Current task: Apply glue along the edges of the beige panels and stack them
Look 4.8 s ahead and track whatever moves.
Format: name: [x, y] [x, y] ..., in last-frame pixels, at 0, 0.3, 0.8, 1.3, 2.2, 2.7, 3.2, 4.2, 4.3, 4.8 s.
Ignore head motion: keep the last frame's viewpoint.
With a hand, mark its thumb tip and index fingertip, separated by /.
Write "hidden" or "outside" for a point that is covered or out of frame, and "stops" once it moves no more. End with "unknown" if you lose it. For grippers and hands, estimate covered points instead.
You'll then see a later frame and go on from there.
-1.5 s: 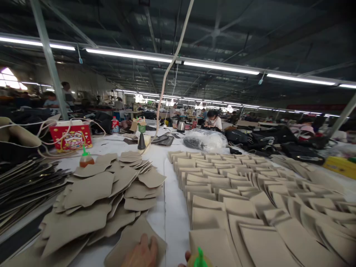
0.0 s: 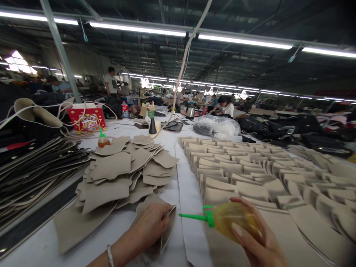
glue bottle with green nozzle: [234, 221] [210, 212] [203, 209] [205, 213] [208, 210] [207, 213] [206, 221] [208, 225] [209, 229] [208, 230]
left hand: [166, 218]/[176, 218] [166, 218]/[178, 213] [165, 219]/[175, 214] [167, 221]/[174, 219] [166, 223]/[175, 214] [168, 224]/[175, 211] stops
right hand: [229, 218]/[233, 200] [204, 217]/[211, 195] [196, 214]/[202, 194] [199, 214]/[203, 197] [202, 214]/[207, 197] [202, 214]/[206, 198] [202, 224]/[205, 205] [203, 235]/[205, 211] stops

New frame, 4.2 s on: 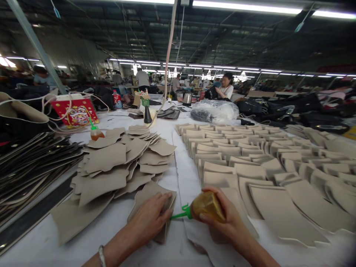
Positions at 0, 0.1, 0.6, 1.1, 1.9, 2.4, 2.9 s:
glue bottle with green nozzle: [206, 208] [208, 211] [206, 212] [208, 201] [209, 195] [207, 198] [207, 215]
right hand: [202, 217]/[204, 195] [202, 219]/[204, 196] [202, 217]/[203, 195] [202, 208]/[205, 189] [204, 199]/[208, 183] [203, 202]/[207, 186] [203, 216]/[205, 195]

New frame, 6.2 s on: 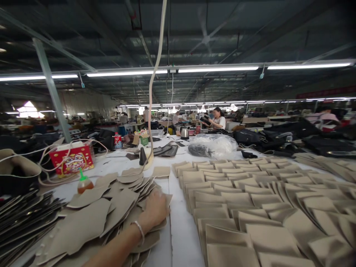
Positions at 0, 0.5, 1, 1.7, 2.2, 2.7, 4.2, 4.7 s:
beige panel: [159, 203] [146, 217] stops
left hand: [167, 211]/[164, 201] [145, 225]/[153, 226] outside outside outside outside outside outside

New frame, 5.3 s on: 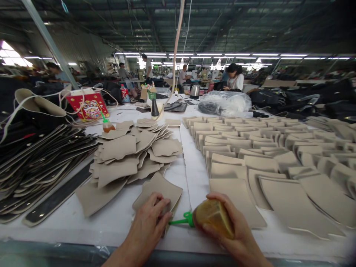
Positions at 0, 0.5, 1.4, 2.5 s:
glue bottle with green nozzle: [212, 219] [215, 206] [215, 213] [218, 203]
left hand: [169, 212]/[172, 206] [167, 207]/[176, 207] [167, 205]/[177, 202] [167, 206]/[178, 198]
right hand: [205, 223]/[209, 199] [208, 210]/[214, 192] [211, 214]/[211, 195] [212, 203]/[217, 188]

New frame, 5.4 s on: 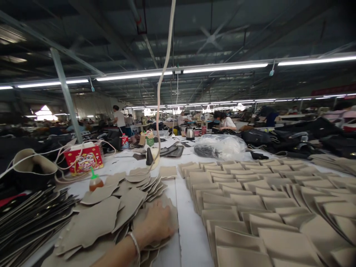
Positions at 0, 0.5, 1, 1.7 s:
beige panel: [159, 217] [158, 226] stops
left hand: [173, 230]/[169, 214] [143, 229]/[152, 220] outside outside

